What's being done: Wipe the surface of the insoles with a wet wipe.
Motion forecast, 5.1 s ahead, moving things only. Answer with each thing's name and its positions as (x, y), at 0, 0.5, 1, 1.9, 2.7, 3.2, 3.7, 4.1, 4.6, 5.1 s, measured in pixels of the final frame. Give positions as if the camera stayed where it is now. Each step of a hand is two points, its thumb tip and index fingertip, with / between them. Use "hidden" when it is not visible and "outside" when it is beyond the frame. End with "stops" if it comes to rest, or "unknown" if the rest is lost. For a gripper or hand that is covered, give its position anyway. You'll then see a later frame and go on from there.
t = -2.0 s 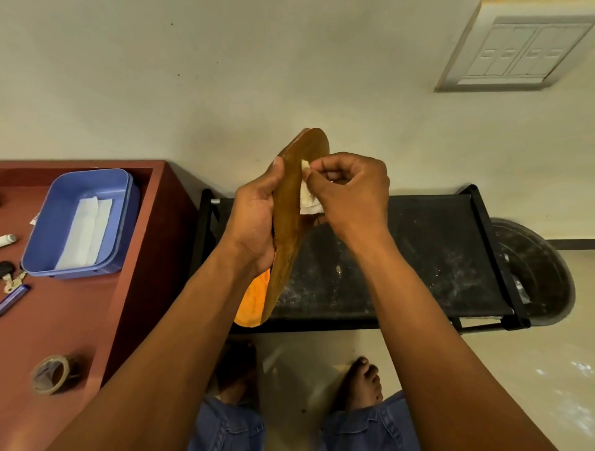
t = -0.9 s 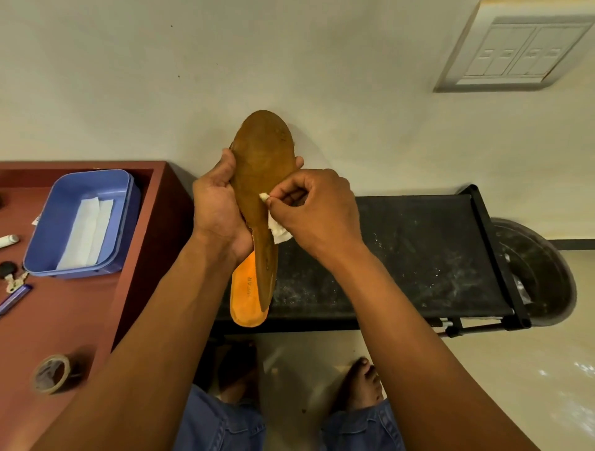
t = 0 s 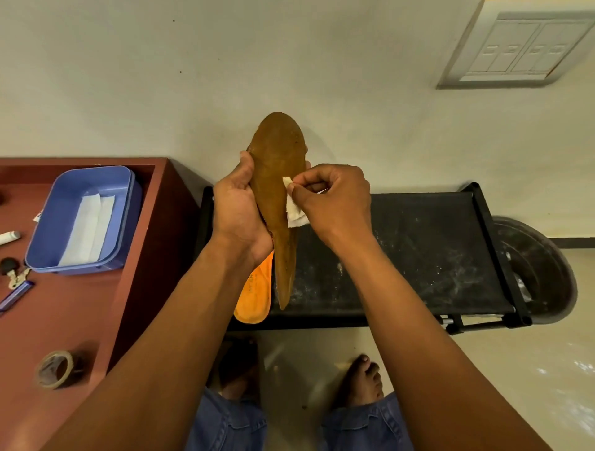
orange insole with brown underside: (277, 197) (265, 192) (248, 191) (243, 156) (200, 156) (200, 161) (200, 162) (204, 162) (209, 161) (214, 160)
white wet wipe: (295, 209) (287, 207) (281, 226) (288, 247) (268, 244) (259, 249) (262, 246) (266, 233) (271, 236) (271, 236)
left hand: (244, 154)/(292, 158) (229, 151)/(275, 147) (208, 151)/(252, 142) (198, 146)/(273, 142) (158, 158)/(228, 131) (160, 165)/(227, 136) (166, 169)/(230, 138) (163, 166)/(232, 136) unknown
right hand: (288, 184)/(290, 183) (280, 178)/(285, 180) (268, 205)/(269, 203) (271, 227)/(271, 221) (253, 226)/(254, 222) (253, 230)/(255, 222) (256, 227)/(260, 220) (259, 217)/(263, 210) stops

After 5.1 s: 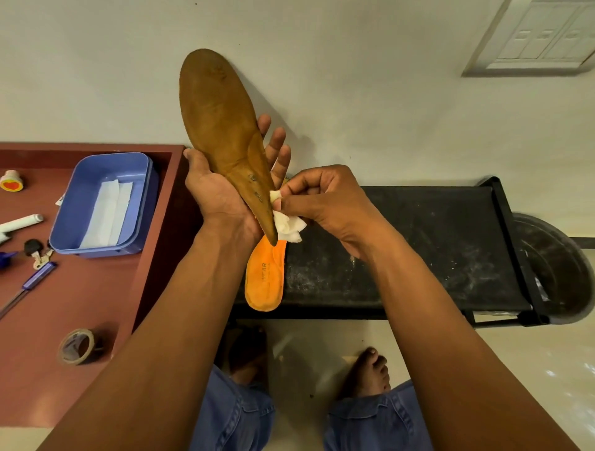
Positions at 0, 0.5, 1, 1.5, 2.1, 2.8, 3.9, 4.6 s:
orange insole with brown underside: (232, 147) (241, 139) (304, 145) (306, 155) (308, 172) (308, 181) (317, 187) (299, 193)
white wet wipe: (287, 224) (289, 221) (310, 181) (305, 196) (308, 193) (320, 181) (339, 166) (309, 191)
left hand: (193, 148)/(262, 127) (198, 135)/(272, 121) (272, 134)/(321, 139) (279, 136)/(327, 145) (288, 143)/(330, 154) (304, 150)/(334, 154) (314, 153)/(338, 151) (294, 142)/(332, 153)
right hand: (279, 206)/(280, 200) (280, 200)/(280, 193) (313, 159)/(316, 155) (303, 172)/(305, 167) (310, 168)/(310, 161) (323, 159)/(325, 149) (347, 145)/(351, 139) (308, 163)/(309, 158)

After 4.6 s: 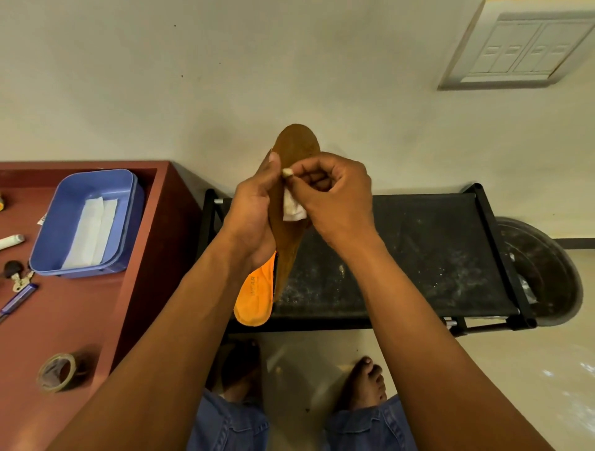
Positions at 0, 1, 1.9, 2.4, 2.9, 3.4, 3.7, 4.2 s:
orange insole with brown underside: (284, 206) (269, 200) (233, 193) (261, 176) (236, 178) (233, 179) (237, 180) (274, 175)
white wet wipe: (293, 204) (289, 226) (290, 233) (300, 218) (291, 241) (299, 232) (304, 234) (287, 218)
left hand: (276, 156)/(315, 165) (226, 156)/(280, 157) (182, 166)/(220, 147) (207, 153)/(271, 147) (179, 165)/(251, 150) (176, 169)/(249, 147) (181, 163)/(254, 148) (235, 148)/(305, 163)
right hand: (291, 176)/(292, 172) (279, 201)/(278, 197) (277, 215)/(278, 209) (293, 200)/(293, 194) (274, 218)/(277, 215) (286, 211)/(289, 208) (292, 215)/(293, 212) (281, 191)/(281, 187)

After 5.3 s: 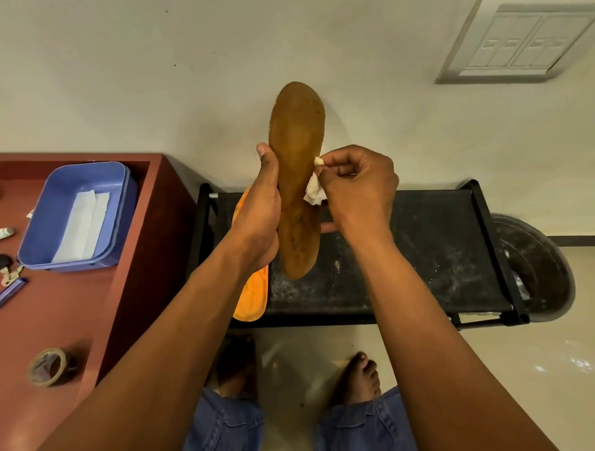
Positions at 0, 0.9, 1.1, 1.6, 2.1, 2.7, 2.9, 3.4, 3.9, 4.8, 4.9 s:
orange insole with brown underside: (296, 179) (276, 187) (283, 188) (285, 205) (299, 213) (274, 203) (261, 192) (257, 189) (283, 196) (285, 218) (289, 215)
white wet wipe: (315, 189) (282, 208) (293, 198) (291, 201) (318, 188) (283, 216) (274, 234) (277, 243) (331, 214) (318, 215) (321, 211)
left hand: (264, 146)/(308, 153) (262, 135)/(304, 188) (272, 145)/(313, 161) (276, 149)/(312, 161) (297, 160)/(326, 170) (254, 151)/(299, 173) (226, 145)/(267, 159) (217, 140)/(251, 156) (253, 159)/(268, 155) (278, 170)/(280, 183) (275, 165)/(296, 191)
right hand: (319, 160)/(320, 158) (279, 183)/(280, 177) (295, 173)/(295, 168) (291, 177)/(291, 172) (323, 164)/(326, 160) (279, 190)/(279, 184) (263, 214)/(265, 206) (265, 222)/(265, 218) (320, 196)/(321, 196) (290, 199)/(293, 189) (294, 196)/(299, 187)

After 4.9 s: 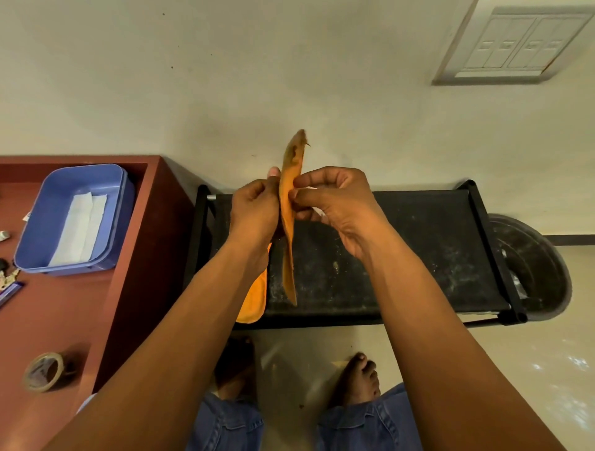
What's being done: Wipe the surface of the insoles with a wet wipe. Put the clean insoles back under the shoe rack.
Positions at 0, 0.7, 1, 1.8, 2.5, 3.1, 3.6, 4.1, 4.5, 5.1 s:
orange insole with brown underside: (287, 216) (303, 225) (307, 237) (313, 243) (313, 243) (313, 243) (313, 243) (313, 243) (302, 241) (298, 239)
orange insole with dark stains: (256, 290) (256, 290) (256, 290) (256, 290) (256, 290) (256, 290) (256, 290) (256, 290) (251, 249) (255, 247)
white wet wipe: (319, 212) (338, 207) (338, 213) (338, 225) (424, 242) (512, 256) (509, 261) (505, 267) stops
left hand: (273, 166)/(293, 192) (275, 199)/(284, 190) (289, 219)/(284, 205) (300, 217)/(307, 199) (412, 286)/(413, 258) (418, 315)/(432, 279) (414, 298)/(426, 256) (320, 250)/(306, 219) (272, 262)/(235, 230) (278, 254)/(234, 213)
right hand: (292, 197)/(297, 188) (331, 194)/(335, 194) (323, 221)/(328, 215) (338, 208)/(337, 212) (450, 240)/(461, 230) (556, 273)/(555, 266) (513, 256)/(514, 242) (344, 237)/(346, 218) (285, 251)/(316, 234) (285, 253)/(317, 213)

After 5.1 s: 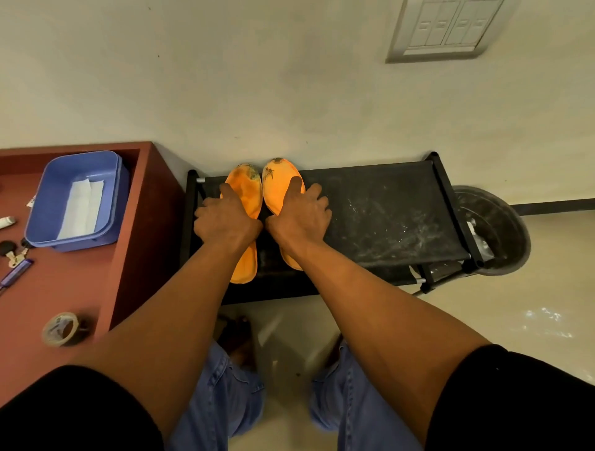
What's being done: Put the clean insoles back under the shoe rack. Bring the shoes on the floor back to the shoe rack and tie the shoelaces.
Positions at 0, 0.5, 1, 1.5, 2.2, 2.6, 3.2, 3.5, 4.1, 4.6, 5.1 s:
orange insole with brown underside: (282, 210) (298, 229) (315, 315) (322, 354) (313, 321) hidden hidden hidden (304, 300) (304, 300) hidden
orange insole with dark stains: (244, 216) (254, 231) (277, 317) (281, 368) (282, 328) (279, 311) (274, 288) (272, 277) (272, 277) hidden hidden
left hand: (265, 225)/(223, 191) (276, 227)/(227, 204) (301, 312)/(249, 285) (294, 361)/(261, 331) (285, 279)/(267, 278) unknown
right hand: (271, 223)/(298, 186) (279, 227)/(317, 196) (293, 308)/(338, 270) (295, 344)/(309, 320) (291, 279)/(314, 267) unknown

